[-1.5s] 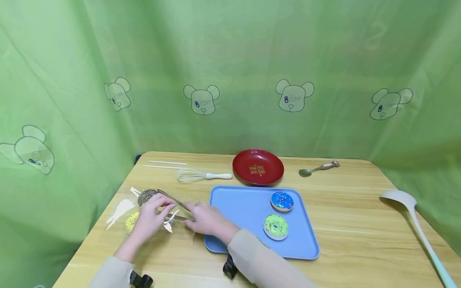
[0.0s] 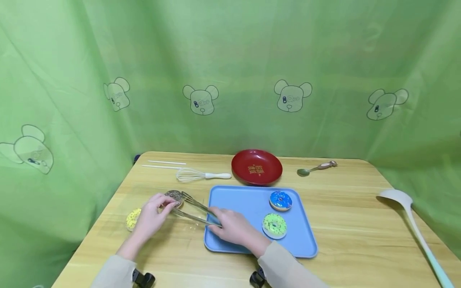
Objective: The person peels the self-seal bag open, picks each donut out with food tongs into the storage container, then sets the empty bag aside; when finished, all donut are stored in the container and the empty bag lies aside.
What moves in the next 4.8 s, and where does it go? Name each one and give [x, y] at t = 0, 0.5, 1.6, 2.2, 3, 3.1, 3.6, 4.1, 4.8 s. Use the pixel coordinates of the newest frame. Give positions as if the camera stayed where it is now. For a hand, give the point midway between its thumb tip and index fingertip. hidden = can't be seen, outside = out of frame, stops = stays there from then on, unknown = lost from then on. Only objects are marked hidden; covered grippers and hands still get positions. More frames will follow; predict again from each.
metal food tongs: [205, 215] [221, 218] [268, 220] [268, 220] [234, 224] [228, 225] [211, 216] [195, 213] [187, 215]
chocolate sprinkled donut: [174, 198] [188, 197] [237, 200] stops
right hand: [219, 215] [238, 219] [286, 224] [285, 224] [251, 226] [245, 225] [225, 216] [208, 213] [201, 215]

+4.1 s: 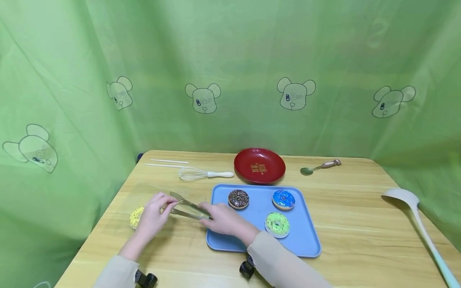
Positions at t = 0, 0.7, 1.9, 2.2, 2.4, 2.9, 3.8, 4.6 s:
metal food tongs: [197, 212] [189, 213] [172, 222] [171, 221] [170, 221] [179, 215] [200, 211] [224, 220]
yellow sprinkled donut: [139, 218] [139, 218] [131, 223] [130, 220] [130, 218] [141, 207] [169, 197] [189, 203]
right hand: [210, 211] [204, 214] [190, 222] [188, 222] [188, 222] [194, 215] [216, 212] [242, 223]

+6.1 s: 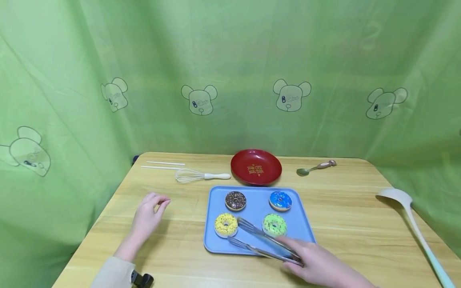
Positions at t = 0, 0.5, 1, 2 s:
metal food tongs: [267, 245] [300, 222] [332, 212] [341, 224]
clear self-seal bag: [146, 210] [148, 211] [158, 209] [159, 211]
left hand: [182, 200] [184, 200] [190, 208] [192, 213]
right hand: [287, 248] [318, 229] [347, 216] [351, 219]

